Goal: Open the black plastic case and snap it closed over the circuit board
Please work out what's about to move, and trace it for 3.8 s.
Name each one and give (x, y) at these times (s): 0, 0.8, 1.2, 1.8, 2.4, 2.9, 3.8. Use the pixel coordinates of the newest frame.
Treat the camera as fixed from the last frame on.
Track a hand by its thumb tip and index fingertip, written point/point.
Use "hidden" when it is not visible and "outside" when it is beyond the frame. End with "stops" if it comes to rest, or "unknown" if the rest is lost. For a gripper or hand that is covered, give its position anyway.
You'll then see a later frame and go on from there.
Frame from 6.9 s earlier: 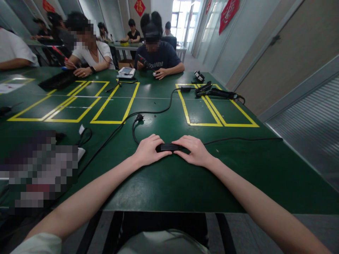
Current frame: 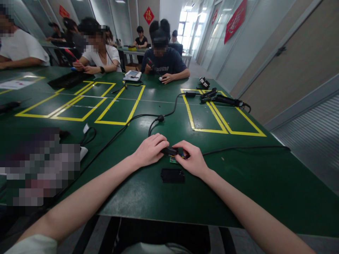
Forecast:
circuit board with power cord: (174, 158) (172, 157) (172, 160) (169, 154) (168, 152) (168, 153) (169, 163)
black plastic case top half: (169, 150) (171, 147) (169, 143) stops
left hand: (161, 149)/(167, 148) (165, 158)/(170, 151) (165, 157)/(164, 155) (162, 151)/(166, 149) (165, 159)/(166, 145) (164, 158)/(167, 143) (161, 149)/(150, 157)
right hand: (176, 153)/(172, 151) (174, 155)/(177, 156) (168, 166)/(167, 156) (170, 161)/(169, 148) (169, 159)/(167, 147) (182, 156)/(179, 147) (181, 158)/(183, 163)

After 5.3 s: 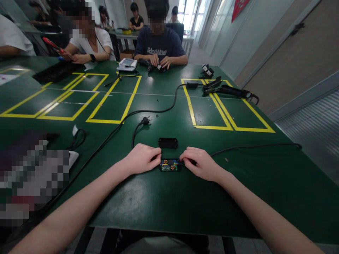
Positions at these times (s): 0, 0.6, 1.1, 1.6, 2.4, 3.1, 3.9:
black plastic case top half: (168, 143) (168, 143) (168, 143) (169, 148) (170, 150) (169, 153) (169, 161)
left hand: (158, 156)/(154, 161) (162, 154)/(156, 159) (162, 150)/(164, 147) (162, 149)/(162, 151) (156, 149)/(161, 146) (162, 142)/(158, 151) (161, 159)/(160, 158)
right hand: (184, 159)/(181, 165) (183, 159)/(178, 157) (179, 153)/(175, 145) (178, 152)/(174, 153) (180, 153)/(173, 145) (179, 155)/(173, 149) (176, 167)/(174, 163)

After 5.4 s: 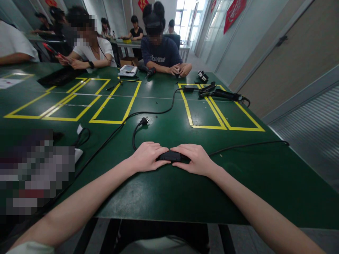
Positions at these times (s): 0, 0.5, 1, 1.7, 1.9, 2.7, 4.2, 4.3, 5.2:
black plastic case top half: (171, 155) (168, 155) (169, 154) (169, 151) (170, 151) (181, 145) (253, 130) (258, 131) hidden
black plastic case bottom half: (171, 160) (168, 159) (169, 159) (169, 156) (170, 156) (181, 151) (252, 134) stops
left hand: (170, 161)/(167, 154) (171, 164)/(170, 147) (170, 162)/(164, 151) (171, 159)/(158, 153) (171, 159)/(160, 152) (162, 143)/(161, 136) (162, 148)/(163, 150) stops
right hand: (172, 163)/(170, 153) (173, 158)/(168, 153) (171, 161)/(166, 151) (173, 158)/(166, 148) (173, 157)/(167, 149) (179, 151)/(173, 137) (245, 132)/(250, 128) (250, 130)/(252, 127) unknown

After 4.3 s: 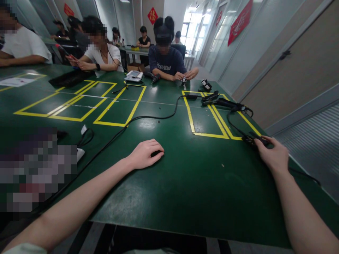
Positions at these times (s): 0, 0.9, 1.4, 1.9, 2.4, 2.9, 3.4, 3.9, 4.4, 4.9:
circuit board with power cord: (256, 142) (259, 141) (261, 140) (220, 149) (172, 160) (173, 165) (174, 161) (174, 161) stops
black plastic case top half: (262, 142) hidden hidden hidden (166, 140) (166, 139) (170, 144) stops
black plastic case bottom half: (254, 145) (254, 145) (254, 145) (223, 151) (169, 162) (170, 172) stops
left hand: (163, 153)/(163, 155) (163, 153)/(162, 156) (163, 153)/(162, 156) (164, 155)/(162, 157) (168, 169)/(169, 152) (167, 171)/(164, 161) (168, 178)/(168, 159) (170, 177)/(170, 161) (171, 175)/(170, 157) (172, 166)/(168, 157)

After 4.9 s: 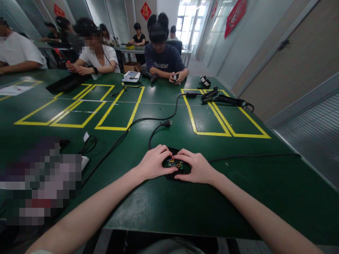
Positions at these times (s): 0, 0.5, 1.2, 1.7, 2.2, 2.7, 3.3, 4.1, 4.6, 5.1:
circuit board with power cord: (175, 164) (176, 162) (174, 160) (173, 159) (174, 156) (173, 154) (178, 161) (176, 162) (175, 158) (175, 159)
black plastic case bottom half: (174, 176) (179, 170) stops
left hand: (176, 168)/(172, 159) (169, 160)/(172, 158) (168, 157)/(170, 153) (167, 169)/(169, 151) (167, 165)/(169, 153) (165, 159)/(167, 151) (165, 154)/(156, 161) (165, 153)/(156, 162) (164, 151)/(156, 160) (165, 153)/(159, 160)
right hand: (174, 175)/(172, 160) (177, 167)/(173, 158) (182, 172)/(177, 153) (182, 171)/(177, 155) (182, 165)/(179, 155) (185, 157)/(183, 151) (191, 151)/(201, 162) (184, 158)/(189, 162) (185, 156)/(181, 157) (185, 154)/(185, 160)

